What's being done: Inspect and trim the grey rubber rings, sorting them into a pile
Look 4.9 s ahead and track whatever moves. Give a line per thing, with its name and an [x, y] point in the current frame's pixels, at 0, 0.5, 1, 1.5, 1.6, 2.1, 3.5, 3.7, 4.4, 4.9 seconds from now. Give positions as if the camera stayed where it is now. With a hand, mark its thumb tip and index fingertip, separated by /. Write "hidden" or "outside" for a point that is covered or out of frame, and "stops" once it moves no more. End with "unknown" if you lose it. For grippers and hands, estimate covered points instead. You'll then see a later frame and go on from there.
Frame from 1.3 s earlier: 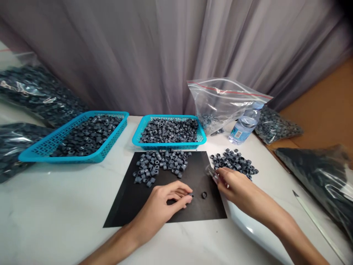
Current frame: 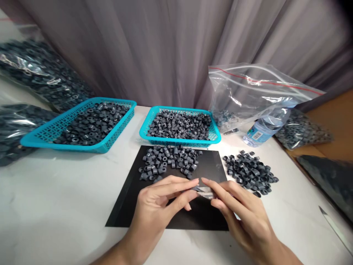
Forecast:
pink thread snips: [207, 192] [207, 195] [207, 196] [207, 198] [207, 198] [207, 199] [207, 201] [206, 202] [209, 201] [214, 191]
grey rubber ring: [196, 188] [197, 191] [197, 192] [198, 194] [198, 194] [198, 196] [198, 199] [197, 199] [199, 199] [197, 194]
left hand: [196, 193]/[201, 181] [196, 197]/[200, 185] [196, 197]/[199, 187] [194, 198]/[201, 191] [194, 198]/[201, 191] [192, 199]/[203, 193] [192, 202]/[202, 198] [191, 201]/[202, 198] [193, 202]/[203, 197] [197, 200]/[201, 191]
right hand: [217, 201]/[206, 181] [217, 205]/[208, 183] [216, 205]/[209, 184] [215, 206]/[209, 184] [215, 206]/[208, 183] [215, 208]/[209, 185] [216, 210]/[209, 187] [215, 209]/[208, 187] [217, 208]/[210, 186] [223, 197]/[211, 178]

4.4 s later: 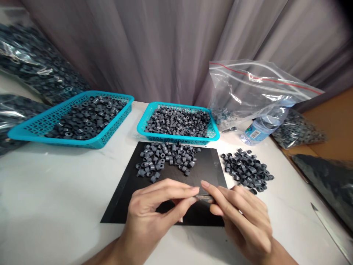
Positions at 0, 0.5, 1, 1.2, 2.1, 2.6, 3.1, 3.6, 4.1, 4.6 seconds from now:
pink thread snips: [206, 198] [212, 187] [215, 184] [218, 199] [270, 164] [248, 180] [227, 196] [225, 196] [227, 195] [227, 179]
grey rubber ring: hidden hidden hidden hidden [214, 199] [215, 195] [206, 193] [204, 190] [204, 189] [198, 186]
left hand: [191, 198]/[201, 194] [195, 196]/[199, 187] [195, 193]/[198, 187] [199, 196]/[199, 192] [210, 212]/[215, 191] [216, 198]/[216, 195] [207, 196]/[212, 191] [203, 192]/[212, 184] [202, 186]/[212, 201] [196, 182]/[207, 182]
right hand: [214, 204]/[208, 183] [220, 194]/[210, 174] [217, 191]/[206, 182] [209, 199]/[204, 190] [259, 162]/[259, 164] [244, 180]/[236, 173] [213, 197]/[208, 187] [210, 192]/[205, 183] [209, 193]/[201, 183] [215, 177]/[207, 178]

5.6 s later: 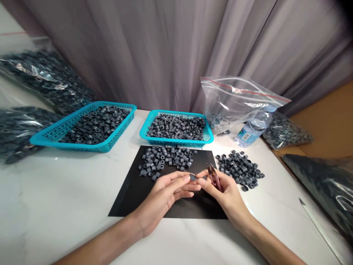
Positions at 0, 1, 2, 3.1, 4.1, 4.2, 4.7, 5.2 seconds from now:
left hand: [190, 175]/[196, 178] [194, 181]/[198, 179] stops

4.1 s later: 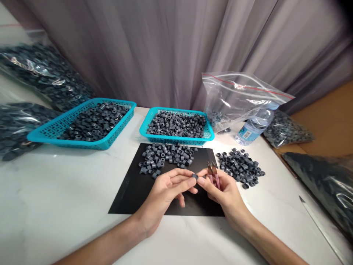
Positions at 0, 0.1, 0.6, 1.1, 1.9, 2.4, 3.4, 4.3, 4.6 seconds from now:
pink thread snips: [214, 175] [213, 175] [214, 176] [214, 177] [215, 178] [215, 178] [211, 171] [202, 178] [202, 178]
right hand: [200, 179]/[198, 178] [200, 178]/[197, 178] [199, 179]/[197, 179] [199, 178]/[197, 181] [199, 180]/[197, 176] [201, 180]/[198, 180] [215, 176]/[200, 170] [209, 185]/[197, 172] [209, 184]/[196, 172]

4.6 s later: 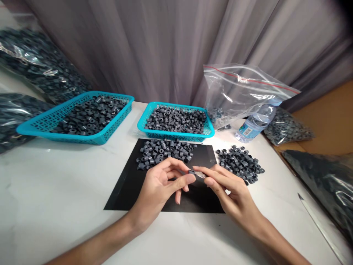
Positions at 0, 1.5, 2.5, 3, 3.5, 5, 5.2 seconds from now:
pink thread snips: [201, 174] [259, 156] [206, 176] [205, 177] [205, 177] [205, 168] [204, 169]
left hand: [195, 175]/[188, 172] [161, 153]/[161, 144] [176, 162]/[181, 156] [174, 159]/[179, 158] [169, 153]/[172, 153] [190, 186]/[190, 185] [191, 187]/[190, 185]
right hand: [208, 181]/[195, 168] [247, 154]/[248, 157] [204, 175]/[201, 176] [203, 176]/[200, 178] [204, 176]/[201, 177] [206, 172]/[203, 163] [207, 172]/[204, 166]

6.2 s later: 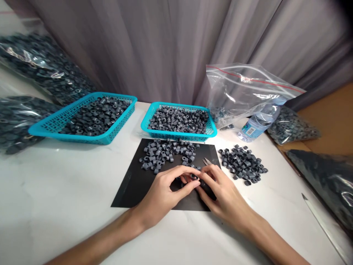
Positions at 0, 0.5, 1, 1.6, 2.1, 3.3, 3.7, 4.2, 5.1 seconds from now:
grey rubber ring: [195, 177] [197, 179] [198, 182] [239, 152] hidden hidden hidden hidden hidden
grey rubber ring: hidden hidden hidden [198, 180] [197, 184] [200, 181] [228, 167] [252, 156] hidden
left hand: [199, 183]/[201, 176] [200, 187]/[197, 177] [199, 186]/[197, 180] [201, 187]/[198, 178] [200, 188]/[199, 184] [200, 183]/[200, 183] [200, 178]/[197, 178] [200, 177]/[205, 173] [194, 168]/[202, 170]
right hand: [201, 186]/[193, 177] [206, 181]/[202, 179] [204, 180]/[201, 186] [237, 152]/[238, 161] [202, 182]/[202, 189] [206, 180]/[204, 189] [224, 166]/[224, 174] [249, 157]/[252, 158] [211, 180]/[208, 175]

